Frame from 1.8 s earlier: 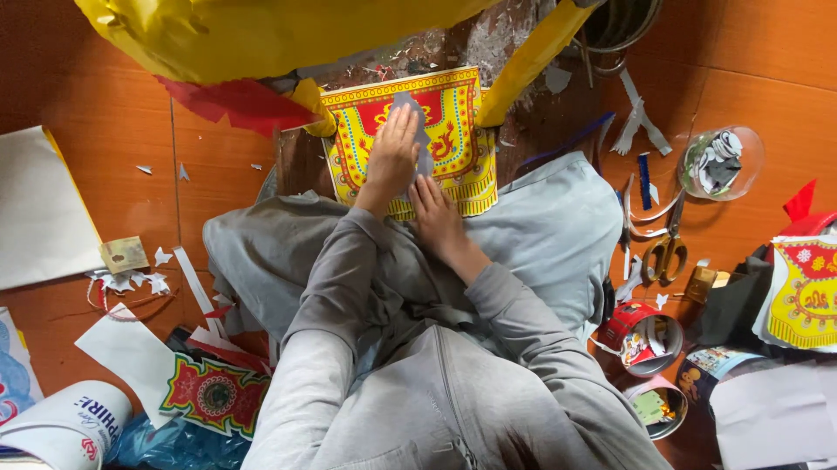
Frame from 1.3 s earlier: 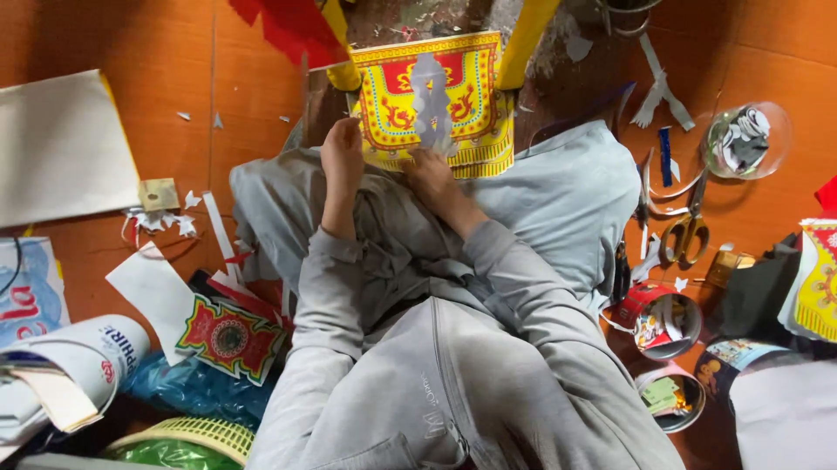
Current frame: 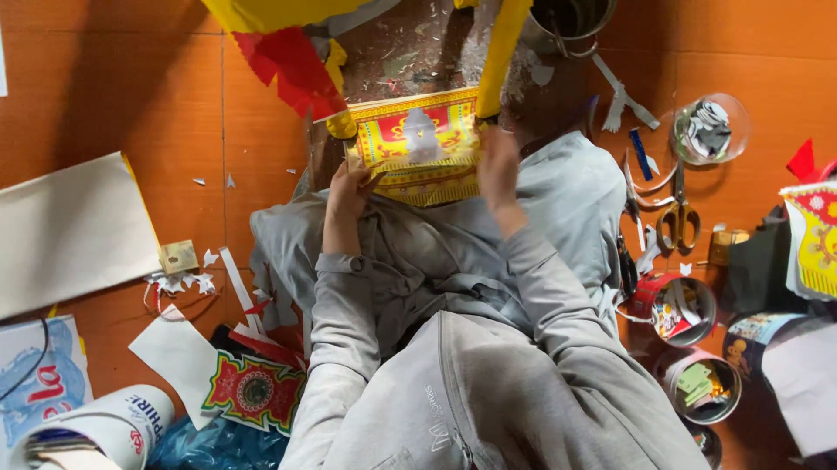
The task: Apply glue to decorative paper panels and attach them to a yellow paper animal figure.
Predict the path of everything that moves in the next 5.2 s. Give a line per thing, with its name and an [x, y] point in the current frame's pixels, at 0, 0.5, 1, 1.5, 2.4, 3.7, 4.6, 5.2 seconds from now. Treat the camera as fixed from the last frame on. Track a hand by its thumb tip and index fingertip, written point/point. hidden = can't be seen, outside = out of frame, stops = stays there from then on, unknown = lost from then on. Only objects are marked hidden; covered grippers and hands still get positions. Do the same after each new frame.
yellow patterned paper panel with gray cutout: [418, 136] [423, 129] [422, 127] [419, 125] [419, 120] [407, 126] [429, 111] [396, 110]
yellow and red patterned paper panel: [425, 187] [445, 170] [463, 155] [457, 144] [457, 134] outside outside outside
left hand: [365, 167]/[364, 154] [371, 161]/[374, 146] [365, 154]/[368, 142] [365, 150]/[359, 143] [362, 102]/[344, 96] [394, 164]/[385, 148] [451, 162]/[446, 160] [432, 143]/[427, 137]
right hand: [486, 138]/[484, 135] [484, 145]/[497, 141] [492, 137]/[484, 142] [491, 143]/[484, 141] [485, 159]/[477, 158] outside [648, 132]/[640, 128] [456, 99]/[466, 101]

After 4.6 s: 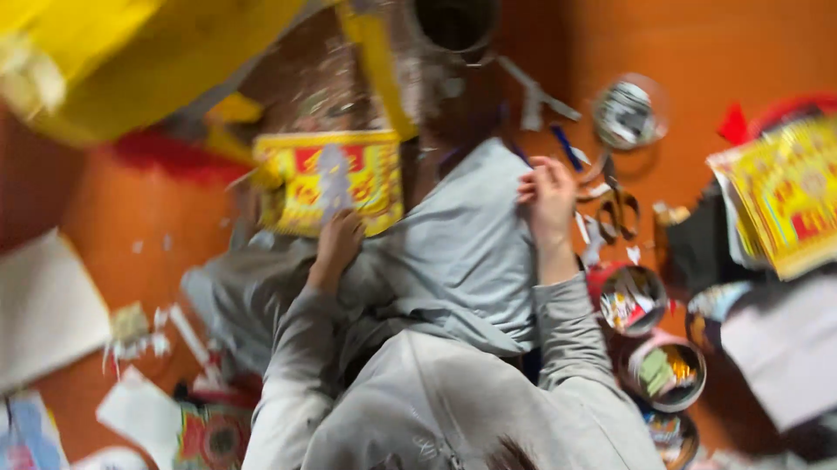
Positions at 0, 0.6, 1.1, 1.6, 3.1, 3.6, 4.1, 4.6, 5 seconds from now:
yellow patterned paper panel with gray cutout: [331, 181] [309, 181] [303, 181] [354, 164] [302, 219] [329, 252] [351, 223] [306, 212] [309, 214]
thin glue brush: [446, 26] [446, 26] [446, 26] [446, 26] [446, 26] [446, 26] [446, 26] [461, 67] [443, 49]
left hand: [364, 225]/[360, 224] [344, 209]/[340, 204] [320, 207]/[317, 204] [120, 132]/[72, 124] [152, 312]/[113, 314] [312, 276]/[306, 247] [302, 260]/[308, 254] [298, 257]/[309, 255] [305, 250]/[314, 249]
right hand: [541, 165]/[534, 161] [369, 157]/[380, 157] [360, 156]/[364, 152] [403, 164]/[400, 157] [376, 226]/[365, 216] [378, 246]/[368, 240] [474, 50]/[466, 36] [479, 102]/[478, 83] [457, 86]/[448, 97]

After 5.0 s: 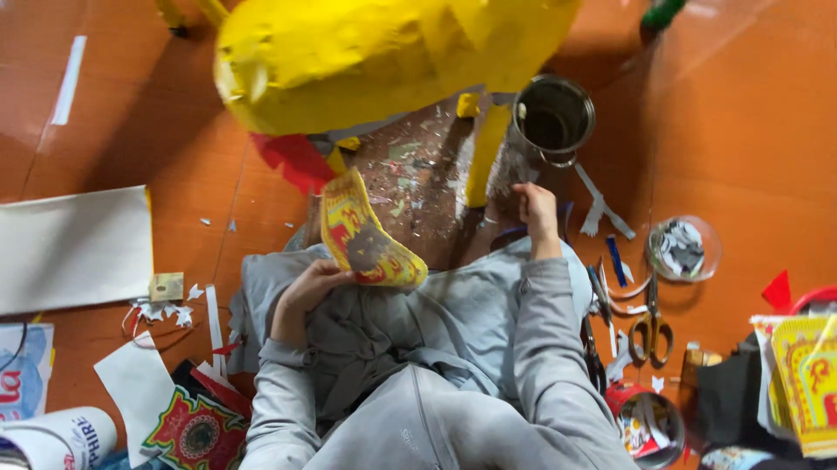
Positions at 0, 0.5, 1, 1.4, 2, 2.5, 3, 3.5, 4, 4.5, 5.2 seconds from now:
yellow patterned paper panel with gray cutout: [365, 242] [392, 263] [379, 267] [387, 266] [386, 266] [392, 265] [388, 260] [387, 279] [403, 344] [368, 229] [369, 157]
thin glue brush: [523, 146] [440, 184] [423, 145] [429, 133] [478, 113] [513, 120] [565, 132] hidden hidden hidden hidden
left hand: [350, 271]/[357, 273] [377, 284]/[385, 281] [366, 282]/[376, 271] [370, 275]/[376, 275] [368, 272]/[377, 271] [371, 269]/[373, 275] [367, 271]/[375, 265] [380, 310]/[392, 306] [346, 351]/[367, 336] [257, 192]/[272, 187] [242, 140]/[247, 136]
right hand: [528, 180]/[517, 186] [434, 210]/[435, 204] [440, 191]/[438, 179] [424, 187]/[426, 173] [480, 169]/[486, 146] [503, 165]/[507, 154] [567, 169]/[572, 158] [421, 234]/[417, 194] [403, 229]/[399, 226] [482, 131]/[476, 128] [485, 103]/[473, 104]

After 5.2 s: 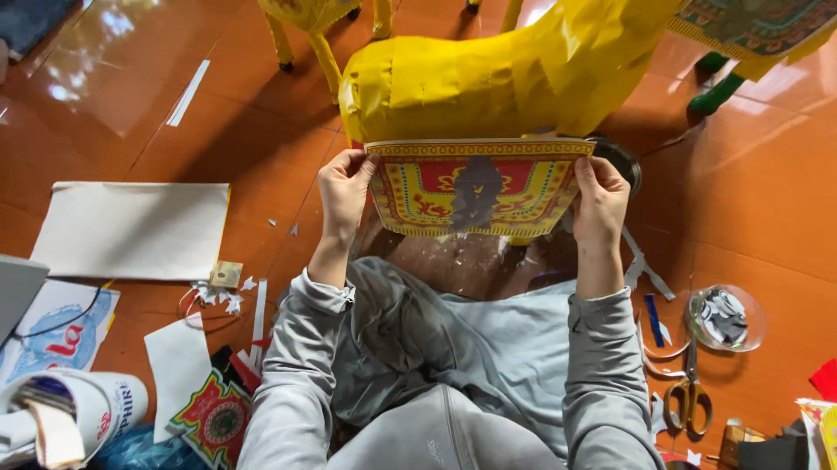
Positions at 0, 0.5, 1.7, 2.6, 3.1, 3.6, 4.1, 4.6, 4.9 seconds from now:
yellow patterned paper panel with gray cutout: [476, 187] [462, 156] [458, 149] [465, 149] [457, 150] [454, 152] [465, 152] [465, 152] [457, 160]
left hand: [376, 155]/[378, 154] [360, 137]/[351, 135] [484, 79]/[455, 41] [478, 80]/[461, 62] unknown
right hand: [585, 158]/[572, 157] [576, 126]/[572, 134] [581, 115]/[577, 117] [569, 112]/[639, 63] [522, 151]/[514, 124] [526, 151]/[523, 130] [554, 252]/[562, 243] [542, 209]/[558, 192] [527, 208]/[532, 200]

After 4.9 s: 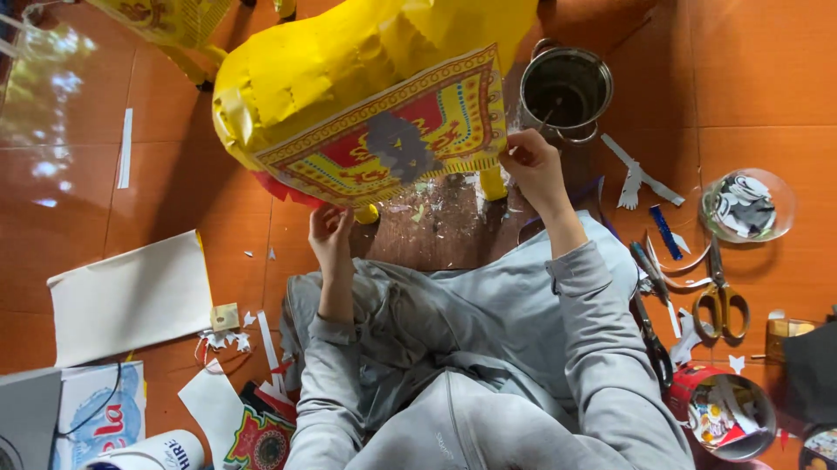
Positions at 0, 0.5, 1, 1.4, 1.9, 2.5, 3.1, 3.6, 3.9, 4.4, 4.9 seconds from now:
yellow patterned paper panel with gray cutout: [395, 138] [395, 141] [394, 141] [427, 80] stops
red and green paper ornament with white back: [264, 444] [264, 444] [264, 444] [264, 444] [264, 444] [264, 444] [264, 444] [254, 395] [259, 401] [219, 341] [468, 195]
left hand: [347, 211]/[339, 207] [342, 212]/[343, 205] [344, 212]/[342, 204] [355, 222]/[353, 214] [424, 215]/[423, 219] [346, 202]/[349, 202] [233, 356]/[225, 355] [232, 397]/[217, 409] [243, 412]/[234, 423] [207, 361]/[212, 363] [448, 201]/[448, 180]
right hand: [502, 155]/[505, 143] [501, 153]/[500, 146] [500, 159]/[506, 129] [501, 224]/[502, 208] [558, 233]/[558, 226] [470, 267]/[463, 255] [462, 243]/[456, 240] [454, 244]/[450, 242] [450, 245]/[446, 244] [440, 249]/[434, 246] [485, 195]/[480, 186]

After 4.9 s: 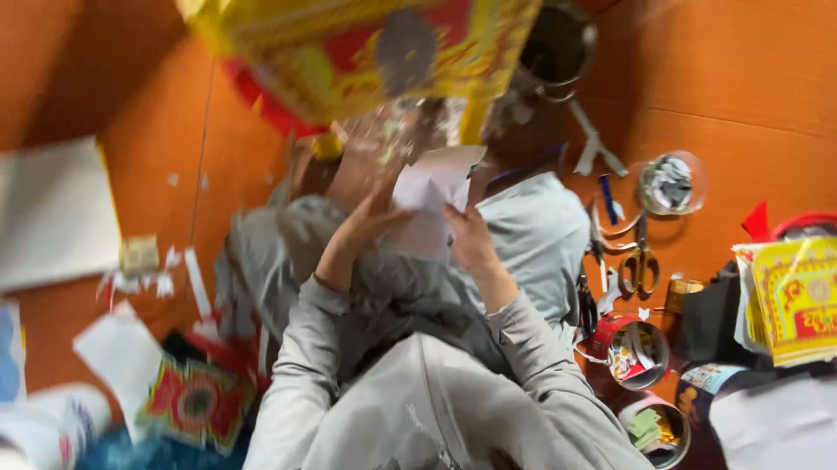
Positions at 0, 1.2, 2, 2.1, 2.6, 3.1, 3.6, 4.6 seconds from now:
thin glue brush: hidden [521, 101] [397, 156] [382, 154] [404, 228] [432, 173] [431, 158] [421, 184]
red and green paper ornament with white back: [429, 202] [429, 149] [381, 166] [380, 161] [389, 156] [389, 156] [395, 157] [396, 142]
left hand: [409, 209]/[410, 184] [390, 189]/[390, 173] [385, 185]/[388, 185] [384, 181]/[391, 183] [385, 180]/[394, 180] [386, 180]/[398, 179] [390, 181]/[399, 185] [381, 174]/[391, 176]
right hand: [447, 204]/[442, 192] [526, 134]/[518, 129] [416, 187]/[410, 169] [408, 190]/[396, 169] [424, 247]/[421, 237] [454, 213]/[448, 189] [453, 188]/[444, 173] [452, 205]/[438, 191]

